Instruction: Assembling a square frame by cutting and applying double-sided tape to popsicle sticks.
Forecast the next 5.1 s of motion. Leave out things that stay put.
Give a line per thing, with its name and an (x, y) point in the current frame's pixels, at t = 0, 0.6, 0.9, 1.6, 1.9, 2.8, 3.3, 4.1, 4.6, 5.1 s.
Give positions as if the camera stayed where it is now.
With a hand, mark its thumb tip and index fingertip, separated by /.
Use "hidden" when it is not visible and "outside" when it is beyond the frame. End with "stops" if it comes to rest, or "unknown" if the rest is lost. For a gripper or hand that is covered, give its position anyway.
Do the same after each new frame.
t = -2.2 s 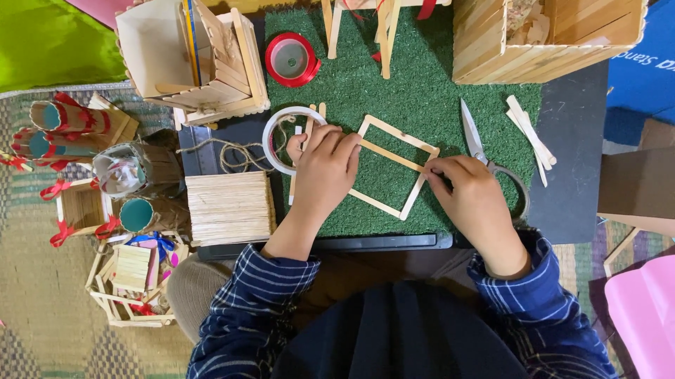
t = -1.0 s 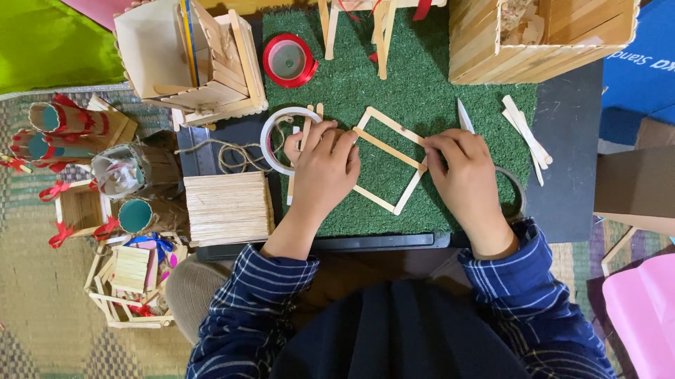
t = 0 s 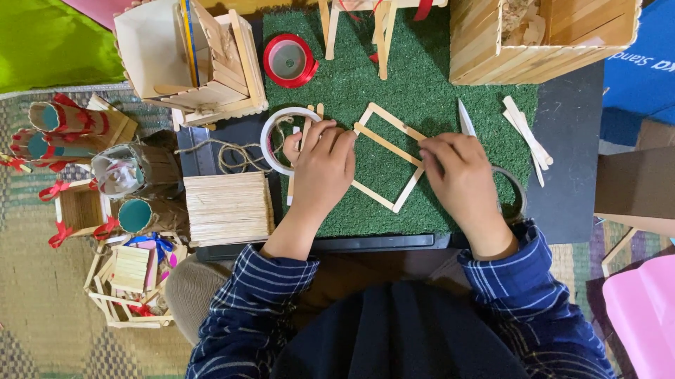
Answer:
left hand: (348, 141)/(353, 137) (347, 141)/(355, 136) (346, 141)/(356, 135) (349, 142)/(362, 130) (349, 144)/(363, 133) (353, 141)/(358, 133) (354, 144)/(356, 135) (353, 143)/(356, 138) (349, 140)/(356, 136) (336, 186)/(330, 169)
right hand: (424, 151)/(421, 146) (414, 159)/(410, 155) (416, 158)/(412, 154) (417, 159)/(412, 155) (417, 159)/(411, 156) (416, 162)/(411, 158) (431, 155)/(427, 146) (438, 150)/(426, 141) stops

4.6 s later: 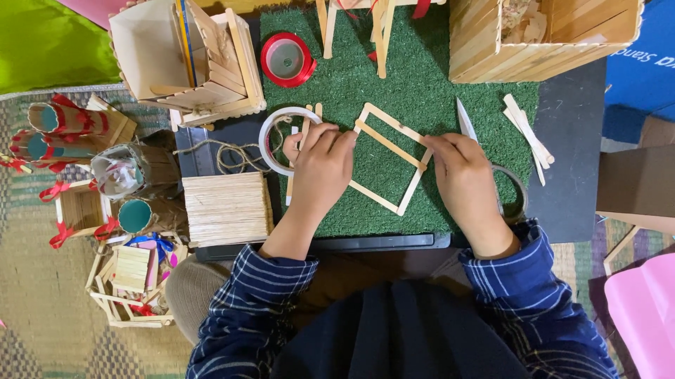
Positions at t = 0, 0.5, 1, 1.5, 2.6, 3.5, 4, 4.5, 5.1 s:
left hand: (348, 140)/(354, 136) (334, 185)/(328, 169) (339, 183)/(329, 173) (341, 185)/(333, 173) (376, 193)/(375, 195) (362, 186)/(362, 196) (368, 191)/(368, 196) (376, 190)/(378, 179) (347, 147)/(348, 143)
right hand: (437, 147)/(426, 136) (437, 146)/(427, 138) (435, 148)/(425, 140) (434, 151)/(424, 142) (415, 175)/(399, 175) (411, 204)/(399, 203) (403, 207)/(399, 206) (418, 164)/(416, 156) (419, 159)/(416, 156)

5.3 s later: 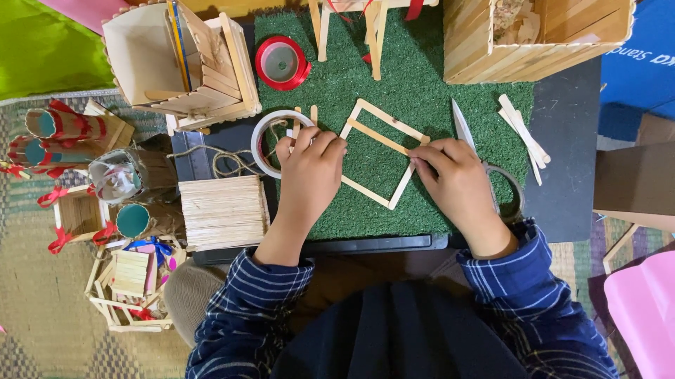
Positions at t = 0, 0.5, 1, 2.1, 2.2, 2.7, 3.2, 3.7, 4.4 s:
white double-sided tape roll: (285, 144) (285, 144) (285, 144) (285, 144) (285, 144) (285, 144) (284, 142) (256, 128) (369, 171)
left hand: (342, 146)/(343, 145) (340, 138)/(344, 134) (341, 139)/(346, 134) (344, 142)/(351, 128) (344, 142)/(351, 128) (313, 145)/(304, 146) (315, 157)/(304, 161) (278, 149)/(274, 148) (388, 202)/(387, 182)
right hand: (416, 158)/(412, 155) (418, 157)/(414, 152) (418, 156)/(414, 152) (418, 157)/(414, 151) (418, 155)/(414, 151) (419, 153)/(416, 149) (421, 153)/(416, 149) (431, 148)/(425, 145) (412, 177)/(406, 166)

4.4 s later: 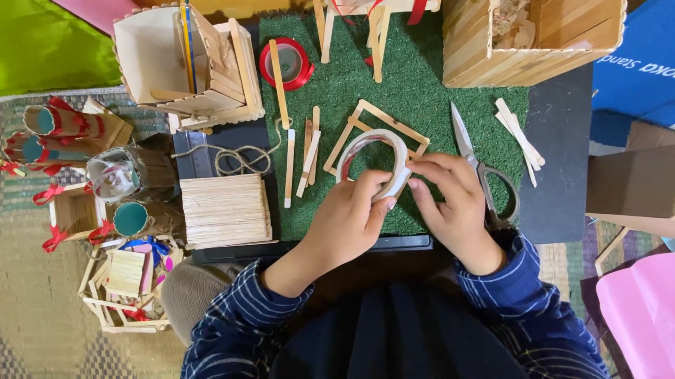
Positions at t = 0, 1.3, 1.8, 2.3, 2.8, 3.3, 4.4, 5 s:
white double-sided tape roll: (372, 168) (323, 152) (333, 161) (359, 179) (366, 181) (310, 161) (284, 151) (284, 151)
metal scissors: (475, 164) (482, 171) (434, 227) (419, 220) (417, 224) (448, 208) (407, 210) (437, 127)
small white tape piece: hidden hidden hidden hidden hidden (335, 170) (362, 184) (384, 151)
left hand: (390, 199)/(390, 180) (327, 163)/(332, 166) (327, 172)/(334, 179) (361, 194)/(365, 203) (365, 195)/(371, 204) (330, 179)/(333, 172) (355, 180)/(362, 183) (367, 176)/(377, 151)
right hand: (414, 176)/(408, 164) (485, 206)/(508, 193) (418, 282)/(437, 235) (412, 287)/(418, 230) (416, 289)/(415, 232) (439, 261)/(445, 217) (408, 239)/(434, 209) (400, 161)/(395, 152)

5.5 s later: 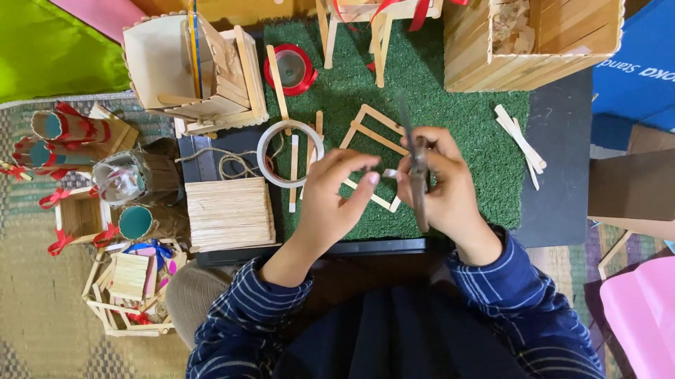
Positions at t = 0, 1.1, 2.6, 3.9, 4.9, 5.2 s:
white double-sided tape roll: (290, 154) (290, 154) (291, 152) (343, 149) (331, 153) (336, 164)
metal scissors: (416, 168) (389, 196) (403, 175) (412, 182) (411, 194) (401, 202)
small white tape piece: (390, 174) (338, 153) (283, 111) (295, 145) (256, 107) (275, 108)
small white tape piece: hidden hidden hidden (326, 124) (300, 113) (312, 124)
left hand: (371, 175)/(381, 162) (338, 159)/(339, 167) (307, 146)/(285, 111) (334, 181)/(297, 133) (307, 159)/(261, 106) (321, 160)/(279, 110)
right hand: (394, 176)/(402, 173) (381, 250)/(391, 202) (404, 207)/(427, 178) (407, 242)/(428, 179) (416, 228)/(435, 189) (419, 229)/(429, 193)

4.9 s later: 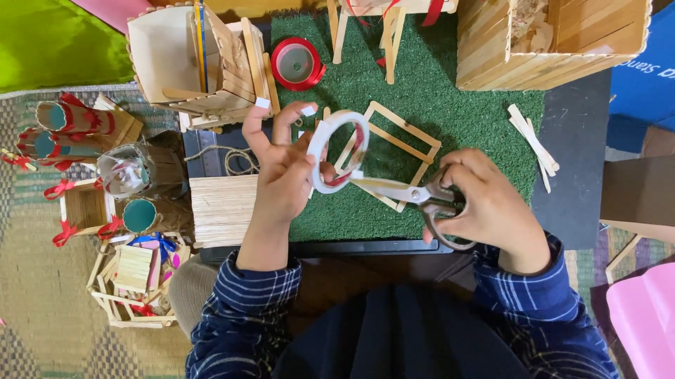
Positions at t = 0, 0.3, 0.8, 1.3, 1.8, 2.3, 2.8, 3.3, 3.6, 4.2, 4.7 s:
white double-sided tape roll: (339, 152) (343, 163) (340, 153) (342, 146) (348, 141) (342, 135) (340, 136) (345, 140) (343, 154) (340, 159) (323, 151)
metal scissors: (419, 195) (408, 203) (406, 198) (428, 176) (420, 177) (421, 179) (419, 182) (423, 177) (420, 180) (408, 186) (436, 167)
small white tape piece: (263, 103) (282, 105) (297, 104) (267, 108) (295, 153) (294, 152) (293, 151) (292, 150) (274, 101) (291, 102) (273, 101)
small white tape piece: (308, 111) (320, 122) (322, 122) (316, 118) (335, 125) (334, 124) (334, 124) (334, 123) (320, 117) (323, 125) (315, 115)
left hand: (314, 157)/(268, 103) (328, 158)/(286, 107) (343, 176)/(297, 110) (322, 151)/(270, 103) (341, 167)/(292, 141) (341, 166)/(302, 153) (340, 170)/(298, 158) (339, 165)/(289, 138) (322, 147)/(277, 106) (341, 163)/(290, 107) (329, 156)/(277, 101)
right hand: (423, 230)/(444, 191) (426, 230)/(438, 194) (425, 228)/(437, 191) (417, 229)/(442, 175) (408, 232)/(441, 178) (415, 227)/(447, 181) (415, 232)/(447, 186) (415, 226)/(446, 186) (427, 217)/(449, 182) (422, 219)/(440, 182) (419, 199)/(449, 171)

